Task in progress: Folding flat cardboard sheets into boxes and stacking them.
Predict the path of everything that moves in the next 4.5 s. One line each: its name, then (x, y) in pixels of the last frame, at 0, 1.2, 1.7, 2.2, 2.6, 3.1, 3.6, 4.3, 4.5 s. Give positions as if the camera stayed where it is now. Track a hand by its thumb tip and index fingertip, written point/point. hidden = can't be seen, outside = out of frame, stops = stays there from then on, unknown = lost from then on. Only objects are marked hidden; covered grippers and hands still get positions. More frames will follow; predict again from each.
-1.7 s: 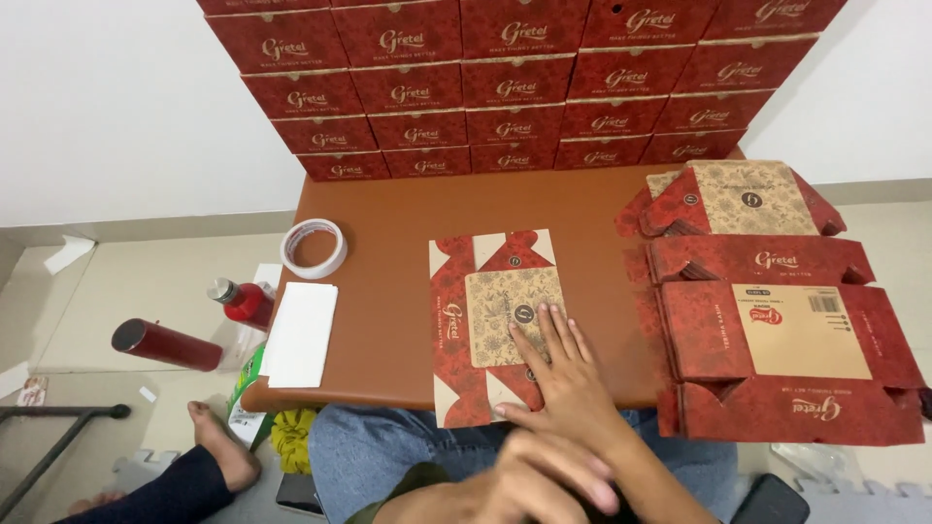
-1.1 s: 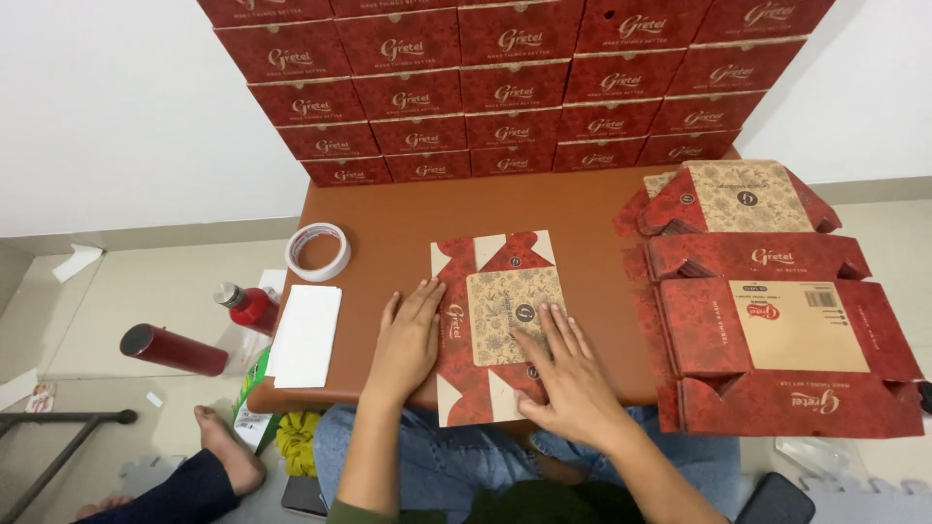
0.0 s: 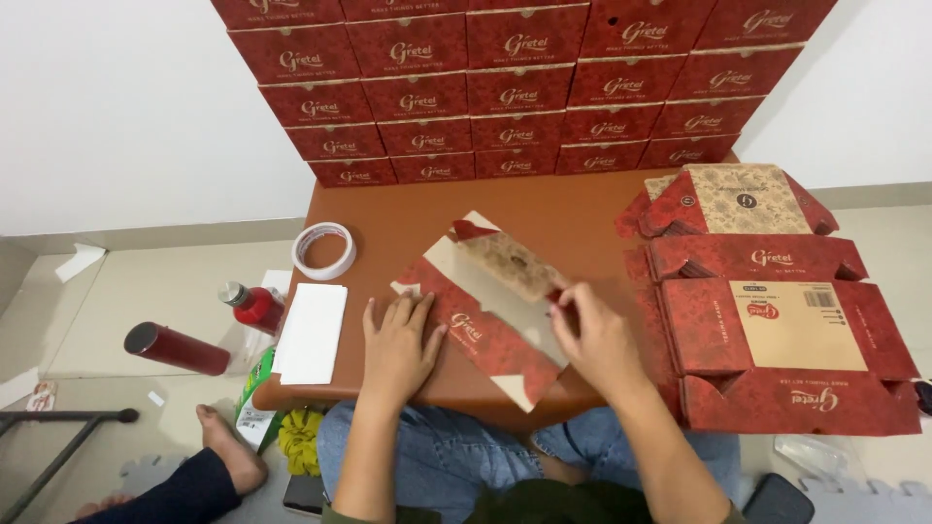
red and tan cardboard box: (488, 309) (506, 284) (506, 287) stops
left hand: (446, 327)/(434, 298) (471, 384)/(473, 370) (528, 389)/(494, 366) (536, 367)/(518, 322) (537, 369)/(517, 320) (537, 368)/(518, 320) (537, 367)/(517, 320) (535, 370)/(521, 316) (536, 367)/(527, 323)
right hand: (559, 313)/(563, 311) (585, 372)/(575, 370) (562, 409)/(551, 393) (563, 381)/(603, 340) (568, 376)/(601, 327) (568, 375)/(594, 338) (569, 372)/(596, 327) (558, 382)/(533, 337) (558, 337)/(530, 301)

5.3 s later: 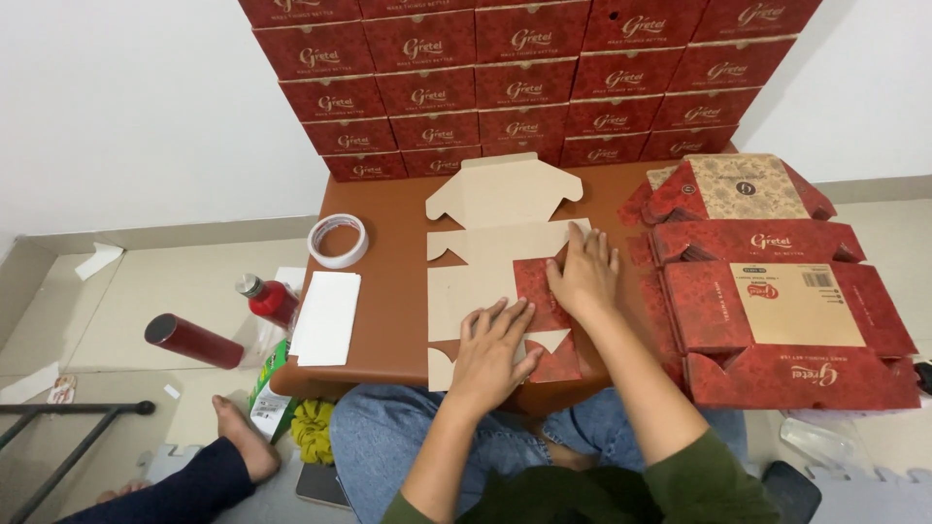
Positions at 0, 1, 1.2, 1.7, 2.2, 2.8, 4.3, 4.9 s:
left hand: (541, 351)/(534, 311) (540, 351)/(528, 312) (541, 352)/(524, 317) (470, 401)/(436, 335) (496, 376)/(494, 353) (474, 359)/(430, 326) (474, 320)/(474, 285) (485, 291)/(468, 252)
right hand: (551, 267)/(571, 228) (505, 272)/(520, 238) (529, 313)/(530, 277) (544, 340)/(547, 297) (533, 346)/(528, 307) (511, 362)/(519, 309) (510, 361)/(508, 315) (510, 362)/(510, 316)

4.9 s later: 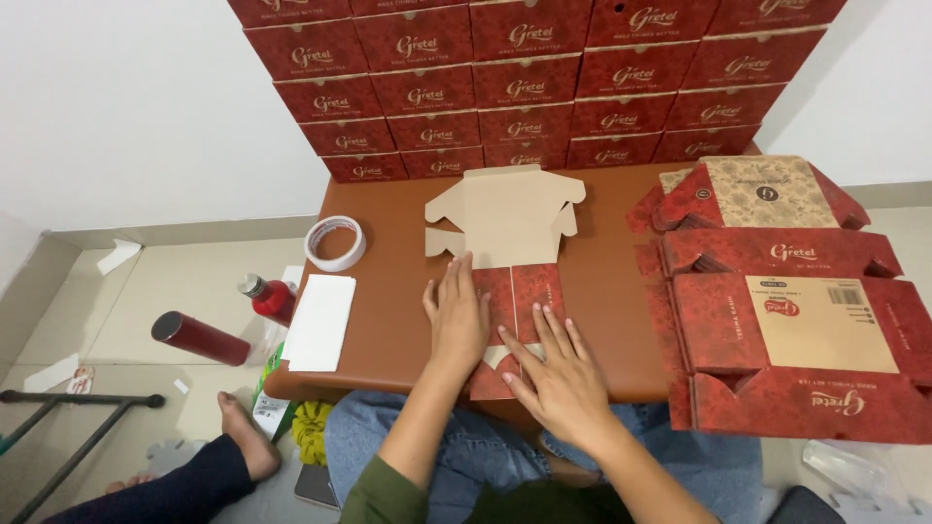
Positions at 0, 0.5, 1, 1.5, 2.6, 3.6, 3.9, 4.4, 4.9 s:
red and tan cardboard box: (513, 284) (512, 285) (522, 283) (521, 283) (527, 285) (501, 306) (496, 307) (488, 305) (481, 305)
left hand: (483, 298)/(466, 258) (482, 253)/(481, 244) (493, 249)/(466, 237) (491, 248)/(473, 229) (474, 221)/(478, 201) (525, 335)/(521, 292) (533, 326)/(540, 321) (531, 331)/(535, 331) (542, 343)/(543, 344)
right hand: (506, 374)/(506, 327) (508, 381)/(505, 333) (568, 263)/(567, 243) (548, 252)/(539, 235) (551, 216)/(537, 191) (623, 356)/(614, 350) (601, 345)/(594, 339) (584, 346)/(577, 341) (581, 354)/(565, 353)

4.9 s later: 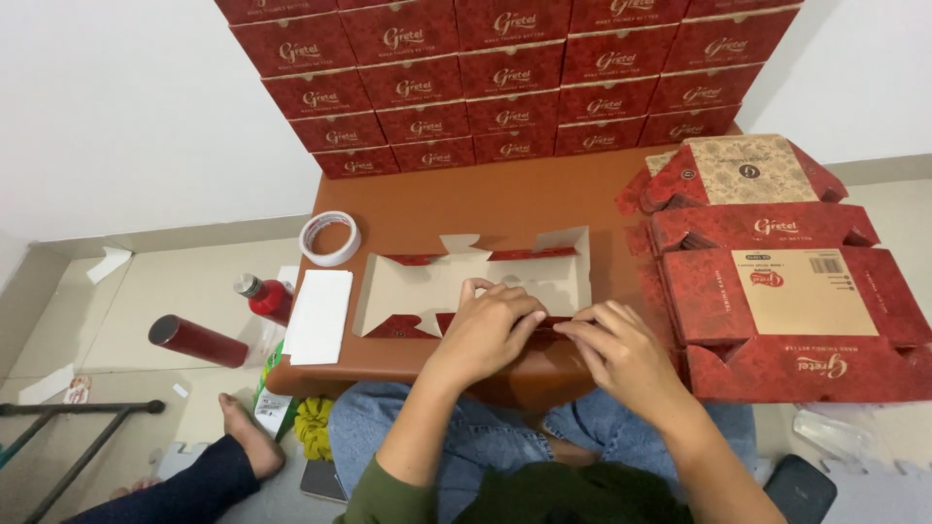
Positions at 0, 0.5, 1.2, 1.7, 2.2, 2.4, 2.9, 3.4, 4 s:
red and tan cardboard box: (479, 288) (525, 290) (496, 277) (502, 284) (505, 283) (508, 281) (507, 278) (493, 277) (485, 285)
left hand: (539, 322)/(541, 324) (501, 359)/(524, 357) (480, 382)/(473, 377) (458, 372)/(450, 362) (475, 364)/(467, 363) (473, 358)/(462, 349) (473, 353)/(469, 348) (476, 355)/(473, 347) (441, 354)/(407, 311)
right hand: (578, 331)/(562, 330) (648, 322)/(627, 306) (540, 337)/(521, 324) (505, 340)/(504, 341) (503, 337)/(499, 336) (516, 347)/(503, 330) (572, 322)/(561, 314) (517, 337)/(502, 327) (543, 325)/(523, 315)

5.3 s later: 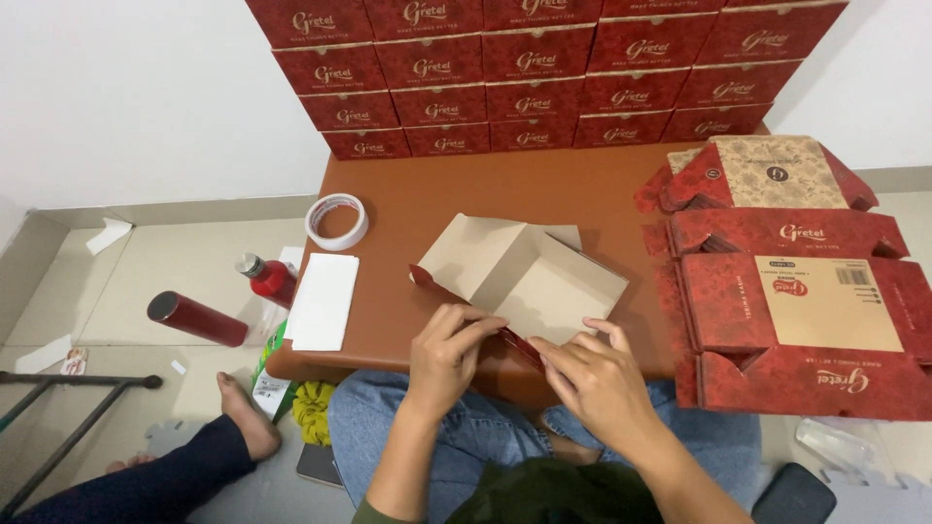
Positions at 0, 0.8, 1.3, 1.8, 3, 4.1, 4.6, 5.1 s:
red and tan cardboard box: (521, 285) (517, 281) (525, 282) (535, 279) (509, 269) (524, 274) stops
left hand: (483, 332)/(501, 320) (467, 325)/(485, 320) (499, 338)/(520, 327) (536, 382)/(527, 317) (498, 340)/(501, 331) (548, 381)/(542, 332) (348, 318)/(335, 310) (338, 326)/(329, 324)
right hand: (549, 361)/(534, 340) (551, 355)/(541, 332) (547, 358)/(532, 330) (576, 364)/(567, 325) (558, 329)/(555, 316) (588, 339)/(587, 289) (582, 348)/(578, 327) (586, 346)/(583, 324)

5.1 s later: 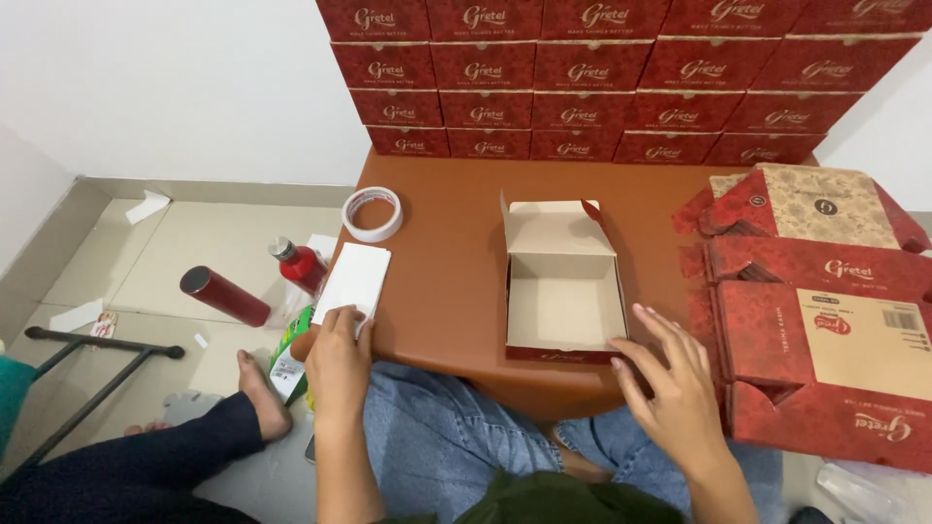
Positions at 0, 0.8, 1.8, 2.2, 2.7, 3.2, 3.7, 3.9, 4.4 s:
red and tan cardboard box: (562, 287) (562, 287) (562, 287) (562, 287) (562, 287) (562, 287) (562, 287) (573, 290) (582, 294)
white paper sheet: (352, 287) (393, 272) (399, 286) stops
white paper sheet: hidden (350, 271) (345, 285) (366, 277) (566, 290) (569, 301) stops
left hand: (367, 323)/(359, 320) (361, 302)/(362, 303) (401, 309)/(398, 309) (380, 291)/(379, 291) (504, 264)/(512, 250) (533, 269)/(543, 279) (540, 265)/(541, 263) (529, 233)/(529, 225) (503, 248)/(492, 214)
right hand: (616, 365)/(614, 342) (594, 362)/(593, 322) (588, 371)/(586, 341) (587, 374)/(585, 340) (581, 306)/(594, 244) (587, 279)/(595, 288) (581, 258)/(590, 258) (587, 227)/(601, 197) (646, 280)/(662, 237)

